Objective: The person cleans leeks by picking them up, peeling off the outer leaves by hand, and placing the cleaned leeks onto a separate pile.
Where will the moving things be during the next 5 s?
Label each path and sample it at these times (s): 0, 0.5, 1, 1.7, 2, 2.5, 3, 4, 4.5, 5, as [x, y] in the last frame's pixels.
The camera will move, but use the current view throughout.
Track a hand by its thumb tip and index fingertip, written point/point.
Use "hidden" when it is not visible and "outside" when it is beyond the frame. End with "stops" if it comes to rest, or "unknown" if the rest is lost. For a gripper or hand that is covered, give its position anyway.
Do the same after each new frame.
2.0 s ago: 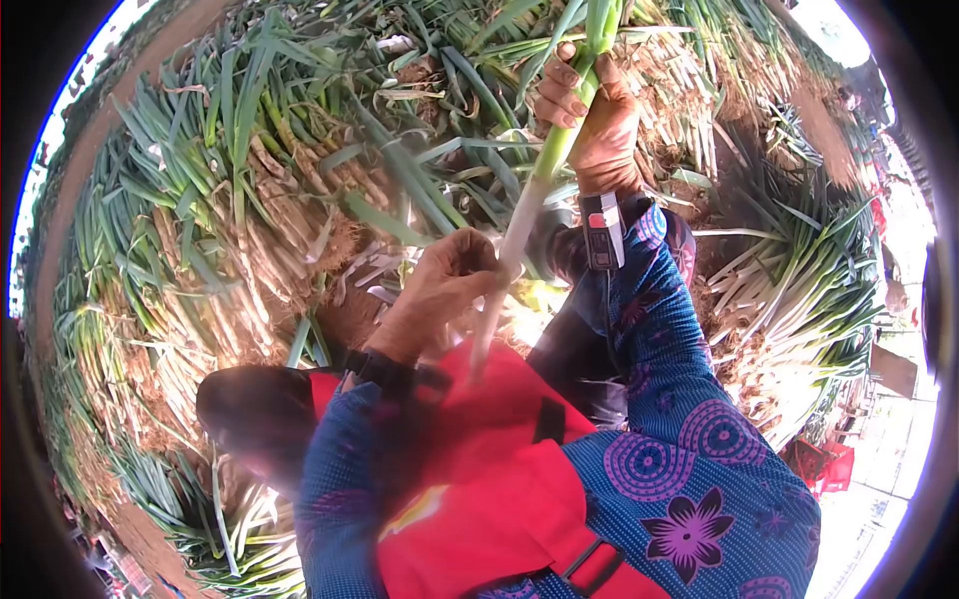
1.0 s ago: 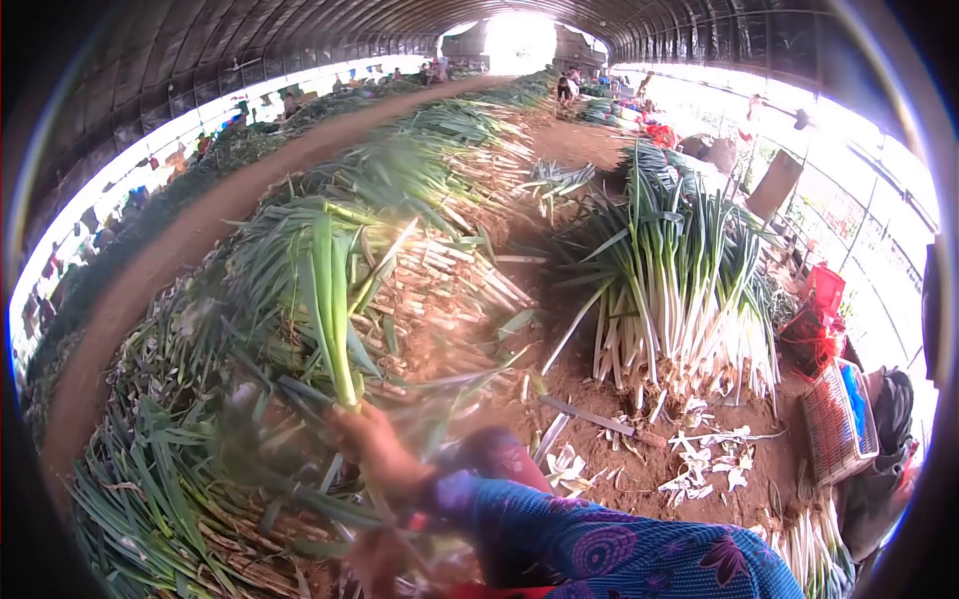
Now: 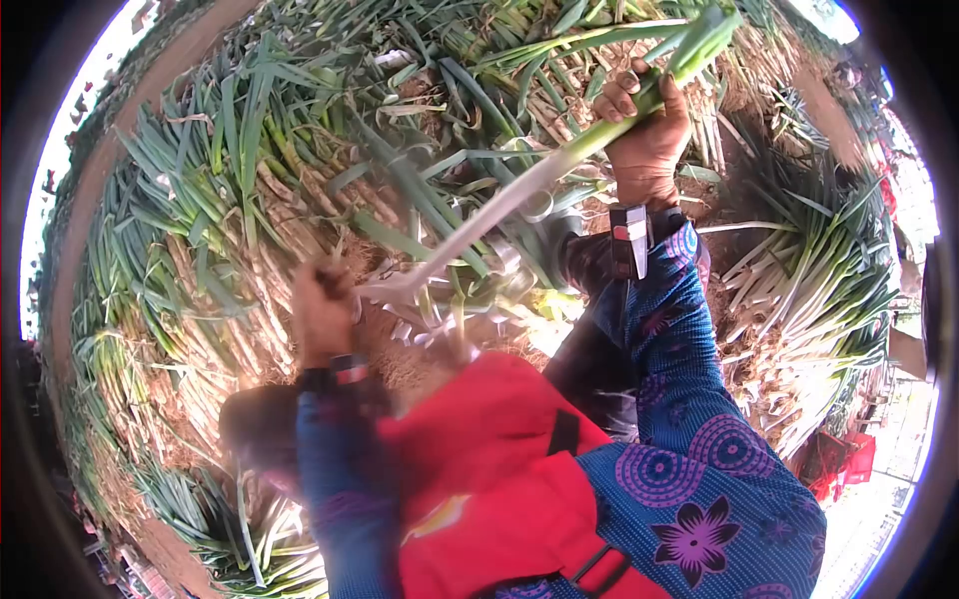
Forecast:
long leek with white stem: [577, 150] [587, 151] [579, 167] [546, 171] [539, 187] [537, 194] [543, 216] [544, 151] [535, 160] [535, 170]
left hand: [317, 256]/[318, 267] [474, 255]/[479, 241] [508, 288]/[517, 285] [491, 277]/[499, 267] [492, 290]/[503, 285] [490, 292]/[498, 293] [486, 298]/[499, 299] [456, 277]/[450, 240] [457, 290]/[450, 275] [460, 291]/[450, 286]
right hand: [675, 77]/[644, 68] [680, 73]/[646, 61] [646, 67]/[607, 62] [610, 67]/[570, 65] [592, 70]/[549, 74] [591, 78]/[549, 82] [603, 76]/[567, 82] [607, 69]/[592, 76] [599, 69]/[571, 70] [600, 69]/[577, 76]

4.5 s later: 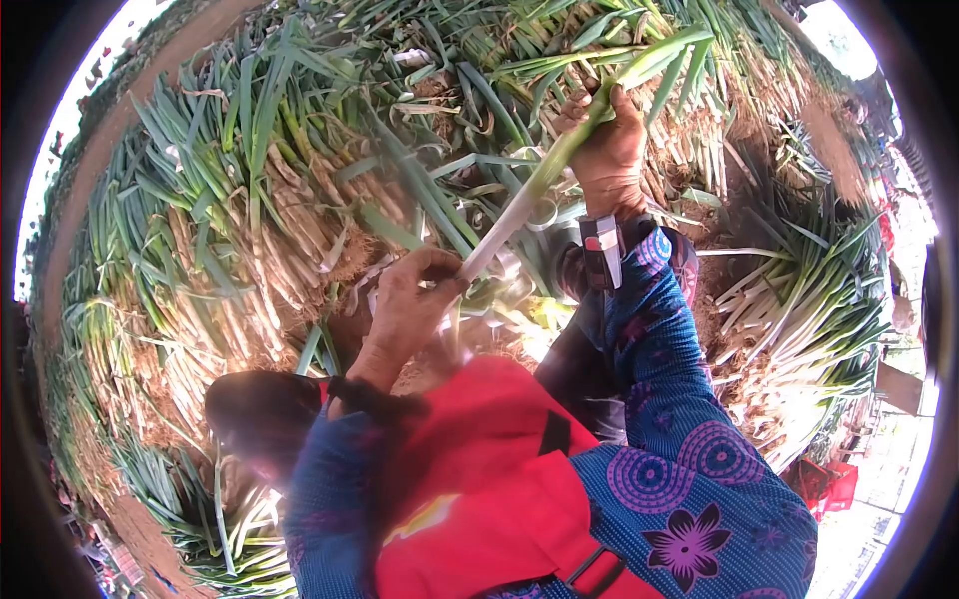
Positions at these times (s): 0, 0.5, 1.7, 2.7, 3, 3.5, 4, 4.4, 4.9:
long leek with white stem: [551, 165] [551, 174] [542, 178] [505, 155] [463, 143] [486, 156] [487, 150] [493, 152] [493, 169]
left hand: [463, 284]/[457, 270] [467, 285]/[457, 280] [462, 264]/[452, 258] [428, 230]/[413, 210] [465, 178]/[439, 153] [451, 202]/[475, 195] [476, 184]/[462, 163] [476, 180]/[465, 158] [471, 191]/[482, 175]
right hand: [619, 86]/[593, 84] [620, 86]/[598, 90] [608, 98]/[593, 103] [559, 93]/[524, 88] [491, 115]/[453, 111] [533, 100]/[481, 92] [497, 107]/[490, 112] [501, 111]/[495, 114] [527, 97]/[516, 104]

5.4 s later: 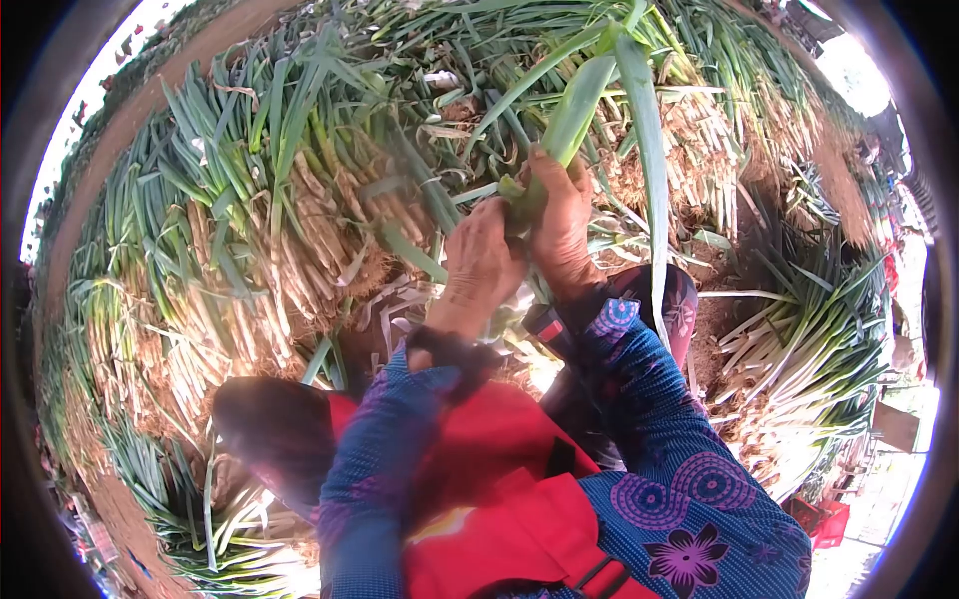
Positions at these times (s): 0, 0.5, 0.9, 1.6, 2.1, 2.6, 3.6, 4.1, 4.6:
long leek with white stem: [527, 202] [536, 205] [545, 206] [574, 228] [524, 205] [526, 199] [533, 218] [521, 222] [530, 221]
left hand: [511, 233]/[511, 213] [527, 229]/[519, 213] [518, 219]/[524, 211] [409, 318]/[404, 312] [515, 250]/[504, 211] [508, 229]/[507, 223] [436, 294]/[427, 271] [456, 224]/[467, 229] [309, 279]/[313, 276]
right hand: [542, 150]/[536, 149] [581, 133]/[567, 145] [600, 135]/[565, 146] [667, 138]/[626, 152] [530, 151]/[521, 160] [533, 159]/[525, 165] [586, 143]/[581, 151] [567, 141]/[561, 151] [624, 128]/[610, 141]

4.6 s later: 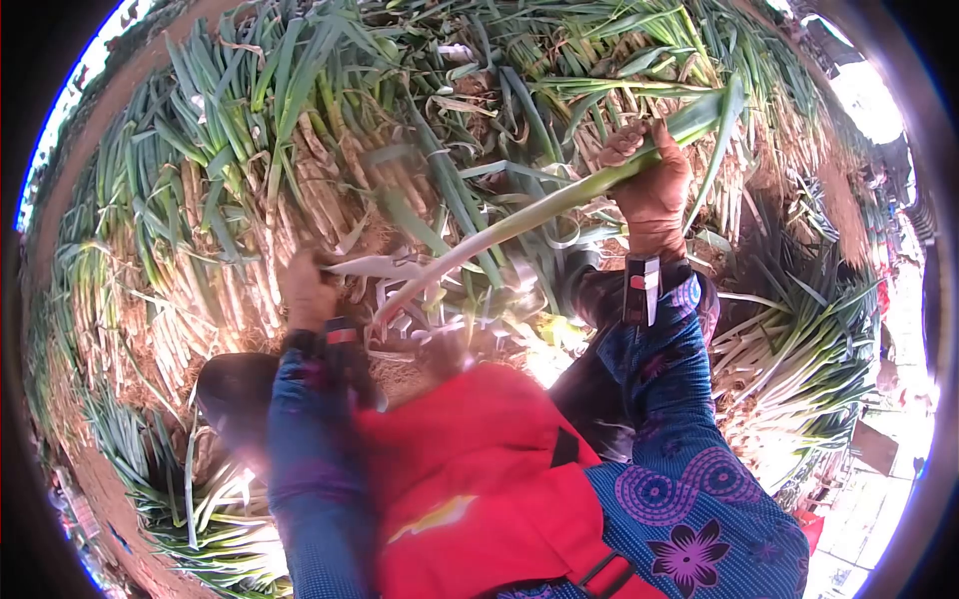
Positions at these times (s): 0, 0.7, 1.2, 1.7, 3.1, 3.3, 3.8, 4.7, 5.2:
long leek with white stem: [557, 202] [576, 186] [562, 176] [566, 170] [557, 207] [557, 210] [598, 202] [610, 195] [626, 177]
pale strip of leek skin: hidden hidden hidden hidden [412, 258] [336, 270] [222, 277] hidden hidden
left hand: [308, 246]/[313, 243] [165, 290]/[163, 290] [545, 212]/[551, 174] [543, 208]/[539, 185] [387, 251]/[375, 249] [296, 264]/[286, 265] [236, 289]/[233, 278] [312, 294]/[304, 294] [540, 239]/[535, 225]
right hand: [664, 122]/[649, 132] [704, 151]/[688, 157] [630, 136]/[602, 135] [622, 116]/[592, 108] [648, 143]/[635, 149] [663, 147]/[653, 152] [721, 154]/[711, 156] [740, 159]/[726, 158] [708, 130]/[692, 127]

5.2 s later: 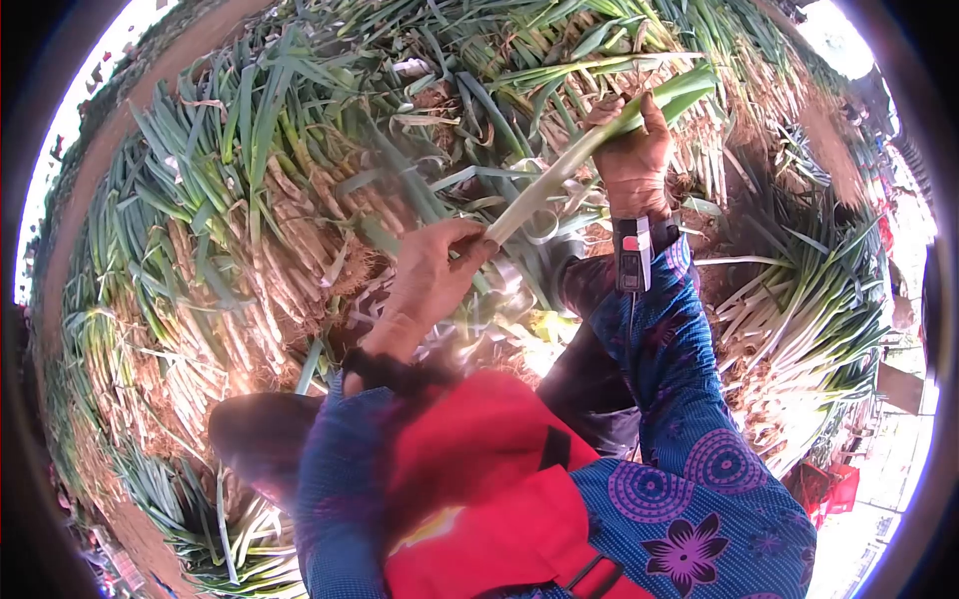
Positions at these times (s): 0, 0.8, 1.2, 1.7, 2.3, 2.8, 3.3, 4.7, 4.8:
long leek with white stem: [566, 165] [555, 180] [569, 181] [535, 185] [311, 347] [150, 517] [288, 591] hidden hidden
left hand: [488, 245]/[483, 232] [412, 229]/[425, 228] [246, 280]/[253, 290] [287, 318]/[276, 282] [265, 541]/[268, 527] [300, 589]/[300, 579] [318, 586]/[325, 583] [135, 310]/[140, 302] [135, 309]/[142, 302]
right hand: [648, 96]/[632, 97] [652, 100]/[633, 100] [674, 105]/[653, 108] [635, 117]/[617, 124] [423, 68]/[405, 81] unknown

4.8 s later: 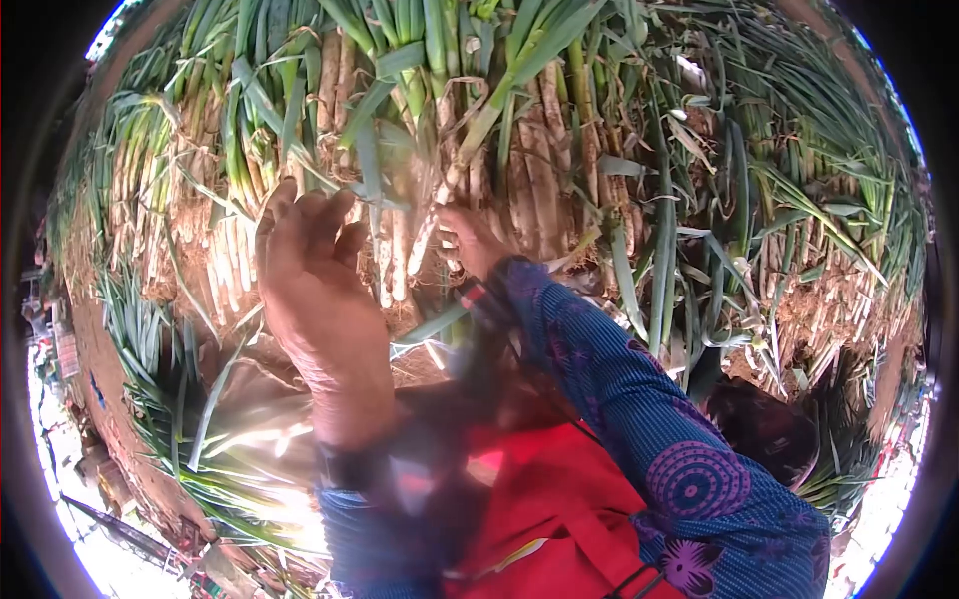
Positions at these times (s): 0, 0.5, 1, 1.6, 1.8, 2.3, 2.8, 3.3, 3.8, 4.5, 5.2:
long leek with dirty stem: [478, 132] [526, 126] [702, 269] [747, 328] [750, 324] [722, 303] [767, 329] [738, 318] [745, 309] [763, 390] [762, 419]
left hand: [276, 209]/[290, 187] [306, 212]/[317, 184] [646, 244]/[641, 240] [748, 315]/[740, 304] [754, 311]/[743, 302] [707, 270]/[705, 268] [764, 320]/[747, 322] [786, 272]/[768, 259] [789, 373]/[762, 309] [770, 424]/[761, 388] [768, 474]/[787, 418]
right hand: [444, 225]/[438, 211] [508, 177]/[482, 189] [684, 371]/[662, 374] [705, 455]/[684, 448] [712, 446]/[688, 441] [713, 378]/[685, 380] [725, 460]/[700, 454] [689, 438]/[675, 421] [713, 358]/[718, 341] [732, 421]/[738, 392] [720, 446]/[716, 422]

